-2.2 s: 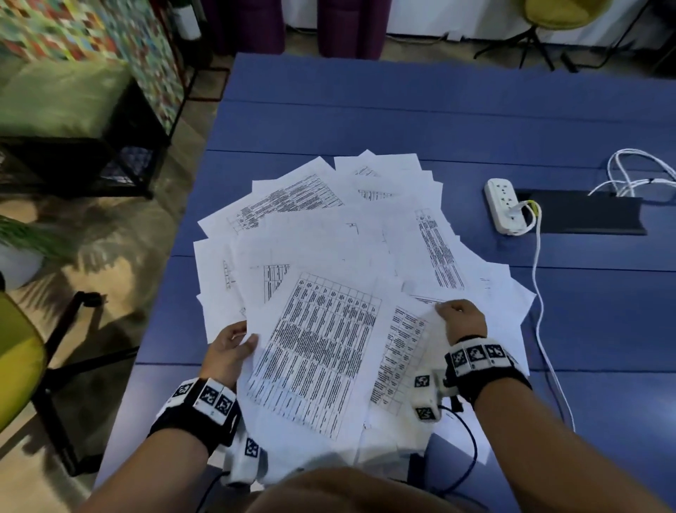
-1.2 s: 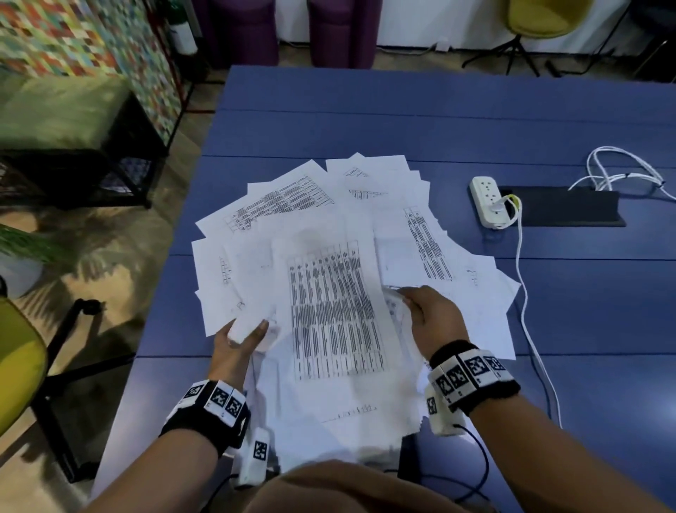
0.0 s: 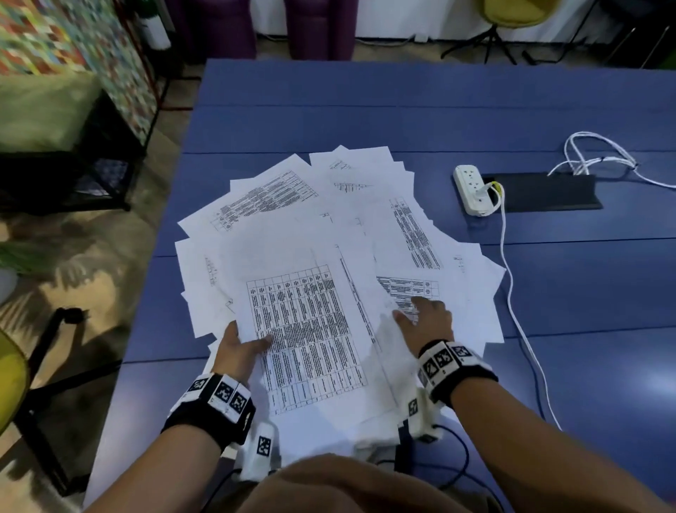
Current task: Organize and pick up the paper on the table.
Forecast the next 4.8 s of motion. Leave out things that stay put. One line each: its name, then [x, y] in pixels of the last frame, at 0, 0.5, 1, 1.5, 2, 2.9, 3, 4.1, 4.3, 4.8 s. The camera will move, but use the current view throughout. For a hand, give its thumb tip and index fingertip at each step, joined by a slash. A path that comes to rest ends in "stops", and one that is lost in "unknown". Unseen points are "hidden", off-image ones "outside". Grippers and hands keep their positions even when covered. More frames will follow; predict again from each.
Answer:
stack of printed paper sheets: [304, 341] [315, 341] [287, 328] [301, 326] [301, 328] [302, 340] [289, 356] [282, 329] stops
bunch of sheets with printed tables: [412, 235] [412, 235] [412, 235] [410, 219] [407, 195] [352, 206] [340, 261] hidden hidden hidden
left hand: [273, 334]/[245, 319] [278, 319]/[248, 317] [259, 330]/[236, 318] [269, 324]/[235, 314] [265, 327]/[232, 315] [245, 304]/[244, 311] [233, 297]/[250, 310] [255, 326]/[218, 313] [252, 327]/[220, 313] [253, 324]/[227, 308]
right hand: [395, 313]/[410, 302] [368, 315]/[376, 314] [422, 257]/[459, 238] [418, 229]/[435, 222] [442, 193]/[443, 191] [409, 206]/[417, 197] [389, 253]/[404, 242] [391, 289]/[423, 256] [386, 291]/[422, 263] [384, 274]/[395, 265]

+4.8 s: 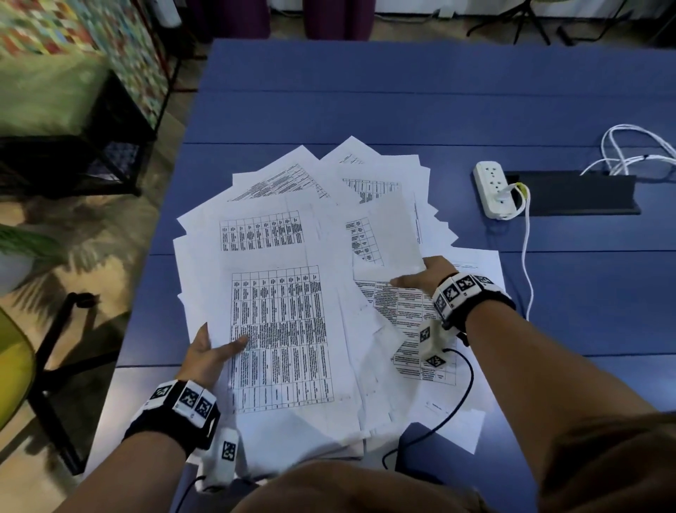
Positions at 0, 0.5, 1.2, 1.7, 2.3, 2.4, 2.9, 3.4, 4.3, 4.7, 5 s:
stack of printed paper sheets: [280, 335] [287, 341] [298, 345] [295, 421] [312, 348] [311, 348] [311, 348] [283, 361] [315, 348] [324, 349] [322, 350]
bunch of sheets with printed tables: [410, 312] [414, 259] [445, 175] [340, 287] [351, 282] [369, 243] [391, 121] [361, 334] hidden hidden hidden
left hand: [249, 332]/[225, 312] [256, 339]/[239, 318] [265, 343]/[232, 318] [219, 305]/[219, 289] [251, 328]/[228, 296] [249, 325]/[228, 294] [246, 324]/[230, 295] [222, 302]/[230, 291] [273, 325]/[238, 315] [290, 338]/[248, 321] [290, 346]/[279, 337]
right hand: [392, 283]/[404, 272] [441, 248]/[441, 234] [520, 128]/[519, 115] [410, 277]/[421, 268] [419, 288]/[422, 279] [437, 260]/[438, 251] [532, 159]/[539, 151] [416, 242]/[408, 236] [366, 314]/[387, 309] [368, 323]/[393, 310] [367, 328]/[380, 303]

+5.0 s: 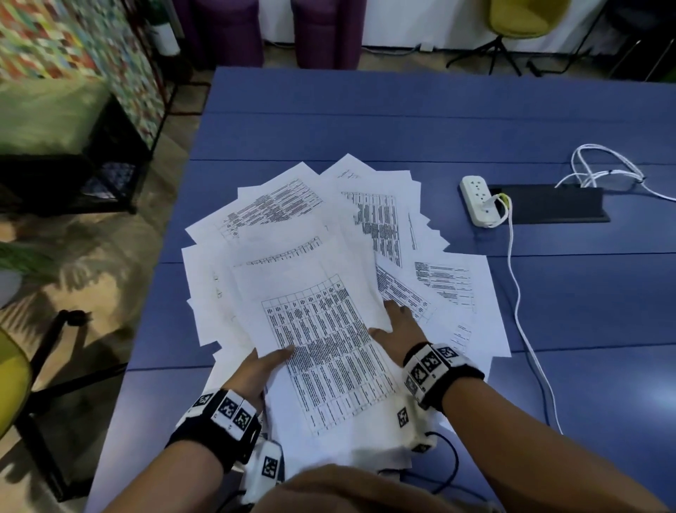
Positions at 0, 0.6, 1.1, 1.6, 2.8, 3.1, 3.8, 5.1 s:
stack of printed paper sheets: [327, 349] [303, 344] [302, 342] [274, 333] [326, 385] [322, 357] [312, 328] [312, 328]
bunch of sheets with printed tables: [404, 291] [404, 291] [404, 291] [379, 288] [354, 188] [322, 277] hidden hidden
bunch of sheets with printed tables: hidden hidden hidden hidden hidden [424, 223] [416, 221] [415, 120]
left hand: [299, 343]/[284, 340] [277, 341]/[260, 347] [278, 343]/[248, 340] [253, 340]/[220, 348] [273, 341]/[277, 343] [255, 304]/[274, 322] [279, 327]/[267, 335] [281, 331]/[276, 330]
right hand: [370, 326]/[381, 304] [391, 323]/[396, 309] [361, 306]/[376, 328] [385, 292]/[411, 290] [396, 186]/[409, 184] [350, 284]/[368, 279] [406, 233]/[446, 224] [484, 109]/[473, 111]

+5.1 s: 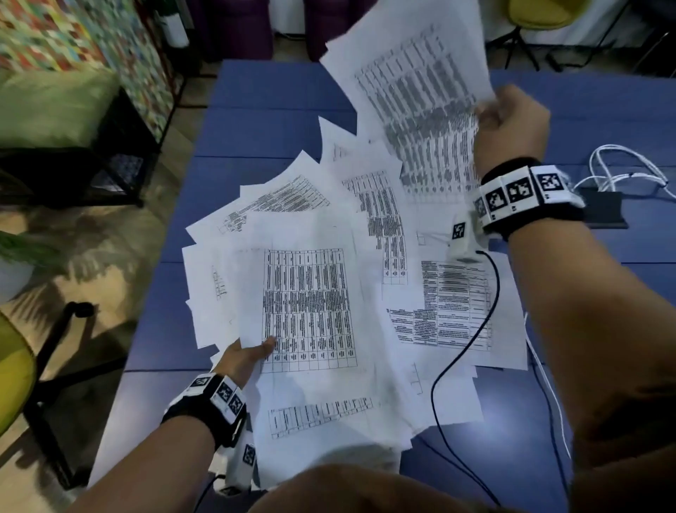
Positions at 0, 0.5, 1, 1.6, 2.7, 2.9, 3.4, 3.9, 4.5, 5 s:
stack of printed paper sheets: [312, 333] [311, 333] [300, 374] [311, 337] [306, 338] [308, 339] [308, 336] [310, 336] [310, 336] [305, 338]
bunch of sheets with printed tables: [423, 122] [437, 82] [359, 276] [315, 300] hidden hidden hidden hidden hidden hidden
single sheet with printed table: [449, 305] [449, 305] [449, 305] [449, 305] [449, 305] [449, 305] [449, 305] [462, 304] [503, 188] [400, 249]
left hand: [280, 336]/[275, 334] [266, 313]/[261, 326] [230, 306]/[250, 319] [271, 334]/[262, 332] [277, 351]/[249, 325] [284, 352]/[271, 326] [285, 337]/[264, 322] [279, 343]/[265, 326] [285, 335]/[259, 324] [267, 317]/[249, 322]
right hand: [497, 111]/[485, 112] [522, 77]/[527, 70] [409, 257]/[408, 249] [368, 258]/[372, 245] [383, 299]/[373, 296] [373, 283]/[373, 269] [432, 282]/[461, 254] [433, 260]/[442, 255] [546, 143]/[551, 141] [404, 268]/[415, 280]

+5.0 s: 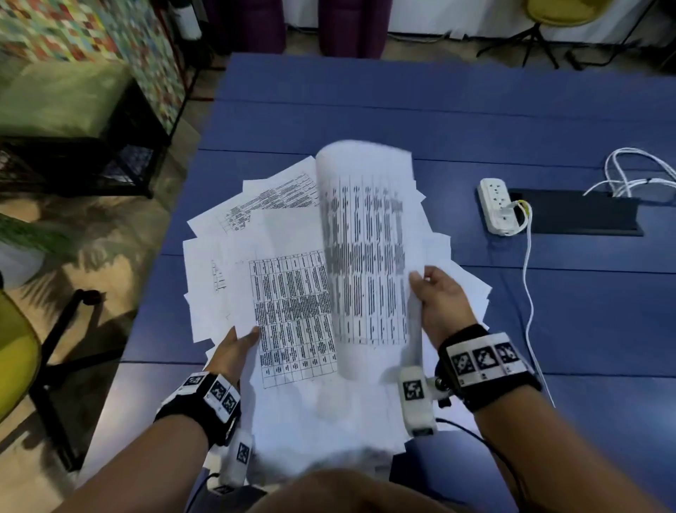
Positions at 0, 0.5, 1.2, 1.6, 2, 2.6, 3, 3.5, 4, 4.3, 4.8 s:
stack of printed paper sheets: [301, 336] [302, 345] [302, 342] [301, 341] [302, 341] [303, 344] [305, 367] [297, 351] [301, 346] [305, 340] [305, 339]
single sheet with printed table: [367, 259] [299, 345] hidden hidden hidden hidden hidden hidden hidden hidden hidden
bunch of sheets with printed tables: [385, 229] [385, 229] [385, 233] [385, 217] [398, 194] [446, 95] [404, 172] [353, 297] [360, 302] [305, 330] hidden
single sheet with printed table: hidden hidden hidden hidden hidden hidden hidden hidden hidden [398, 305] [405, 339]
left hand: [263, 314]/[246, 318] [260, 312]/[246, 320] [272, 330]/[250, 321] [272, 331]/[257, 320] [275, 327]/[244, 321] [273, 329]/[243, 323] [253, 323]/[249, 328] [276, 326]/[263, 324] [249, 314]/[243, 325] [265, 314]/[252, 319] [270, 322]/[251, 321]
right hand: [401, 270]/[412, 283] [352, 343]/[363, 346] [400, 235]/[430, 225] [395, 220]/[415, 221] [431, 187]/[444, 193] [520, 67]/[515, 46] [472, 145]/[468, 136] [364, 273]/[379, 259] [408, 272]/[411, 267] [351, 310]/[360, 321] [395, 324]/[404, 282]

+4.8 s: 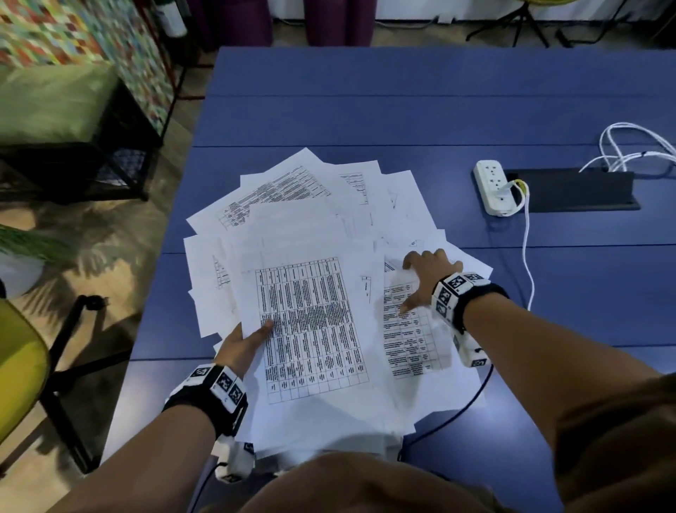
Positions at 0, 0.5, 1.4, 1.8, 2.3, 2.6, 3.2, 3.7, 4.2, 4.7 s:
stack of printed paper sheets: [311, 328] [308, 325] [302, 323] [293, 318] [293, 315] [291, 317] [284, 318] [284, 303] [286, 308] [300, 342]
spread of loose white papers: [349, 201] [349, 201] [349, 201] [349, 201] [358, 194] [361, 195] [373, 213] [360, 197] stops
single sheet with printed table: [410, 323] [418, 181] hidden hidden hidden hidden hidden hidden hidden hidden
single sheet with printed table: hidden [396, 282] [396, 282] [396, 282] [395, 278] [400, 260] [407, 279] [398, 274] [416, 247] [309, 285]
left hand: [275, 312]/[257, 314] [271, 317]/[247, 319] [282, 320]/[252, 325] [274, 320]/[252, 322] [269, 320]/[254, 316] [267, 318]/[251, 313] [257, 320]/[248, 316] [262, 303]/[237, 304] [274, 319]/[245, 305] [262, 304]/[257, 300]
right hand: [398, 309]/[405, 267] [495, 131]/[498, 122] [382, 301]/[393, 289] [416, 273]/[443, 255] [396, 261]/[408, 239] [424, 237]/[438, 247] [455, 274]/[463, 262] [396, 259]/[429, 253] [456, 227]/[456, 219] [360, 264]/[377, 253]

